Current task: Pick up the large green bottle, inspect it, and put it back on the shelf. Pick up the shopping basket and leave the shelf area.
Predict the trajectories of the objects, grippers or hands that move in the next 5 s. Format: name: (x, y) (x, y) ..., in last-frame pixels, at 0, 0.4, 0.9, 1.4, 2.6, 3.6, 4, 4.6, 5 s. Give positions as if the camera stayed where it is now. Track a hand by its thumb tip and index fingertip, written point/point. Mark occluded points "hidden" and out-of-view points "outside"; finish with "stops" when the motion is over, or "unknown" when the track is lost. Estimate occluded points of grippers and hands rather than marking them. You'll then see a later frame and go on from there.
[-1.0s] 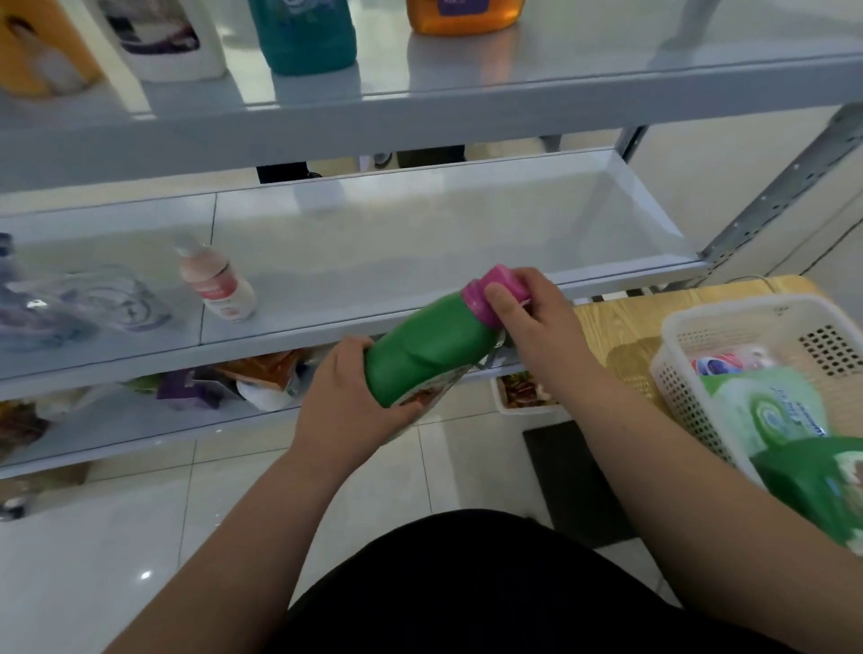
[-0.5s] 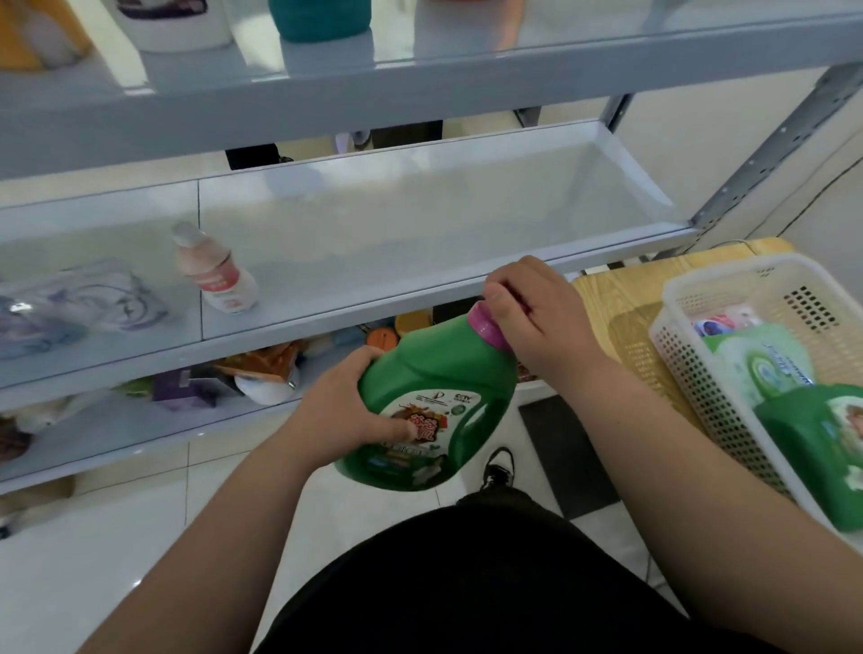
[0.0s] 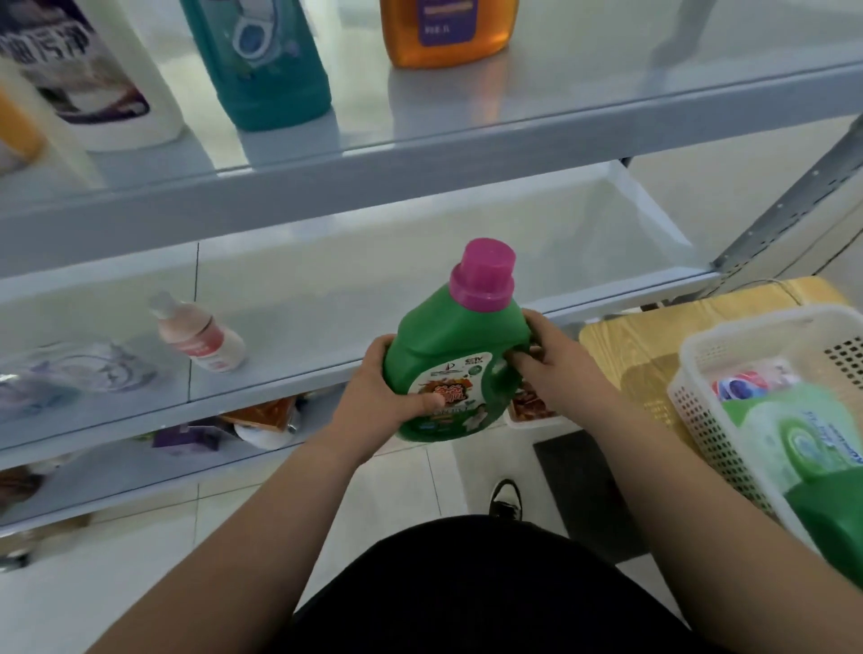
green detergent bottle with pink cap: (456, 353) (486, 291) (492, 262) (498, 257) (508, 265) stops
white plastic basket of cleaning products: (782, 418) (782, 418) (782, 418) (782, 418) (782, 418) (748, 472) (718, 479) (556, 507) (409, 551)
left hand: (442, 404)/(411, 345) (455, 335)/(426, 305) (450, 378)/(439, 331) (464, 384)/(461, 352) (747, 408)/(754, 381) (786, 352)/(751, 341) (690, 416)/(681, 414) (446, 571)/(437, 567) outside
right hand: (510, 348)/(504, 305) (546, 269)/(529, 234) (543, 235)/(532, 212) (547, 279)/(560, 249) outside outside outside (791, 572)/(788, 561) (539, 542)/(545, 533)

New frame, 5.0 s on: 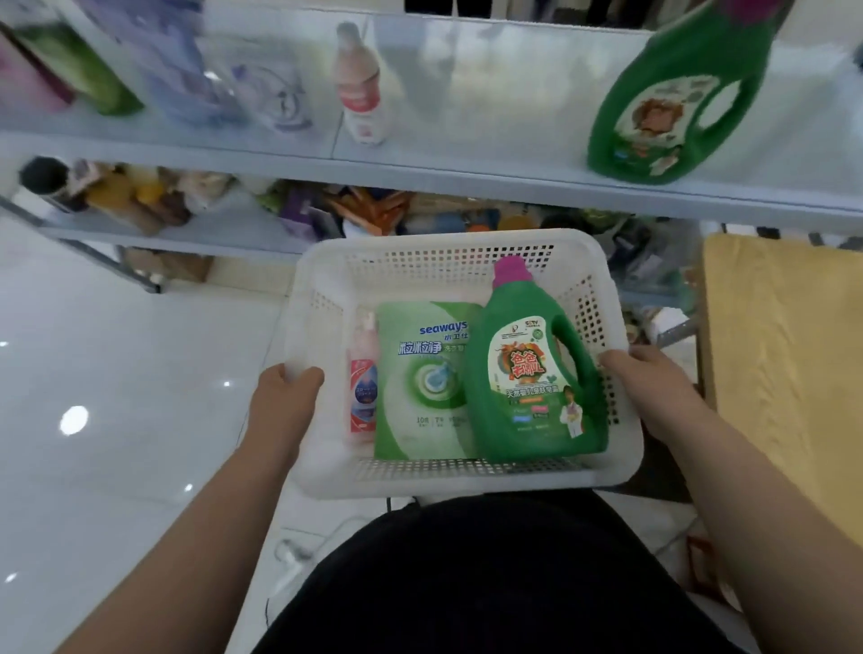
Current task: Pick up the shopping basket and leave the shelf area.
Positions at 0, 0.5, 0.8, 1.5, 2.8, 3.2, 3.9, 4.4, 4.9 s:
white plastic basket of cleaning products: (458, 364) (368, 367) (356, 391) (347, 423) (374, 428) (360, 405) (337, 392) (275, 377) (257, 345)
left hand: (315, 373)/(312, 385) (252, 466)/(261, 477) (258, 518)/(278, 522) (312, 501)/(318, 501) (387, 457)/(397, 453) (326, 450)/(323, 458) (355, 443)/(355, 447) (262, 418)/(270, 427) (210, 389)/(209, 401)
right hand: (598, 354)/(601, 359) (462, 283)/(467, 288) (403, 288)/(414, 295) (341, 341)/(348, 335) (334, 375)/(315, 368) (399, 365)/(391, 351) (378, 369)/(377, 355) (307, 356)/(313, 342) (274, 343)/(290, 331)

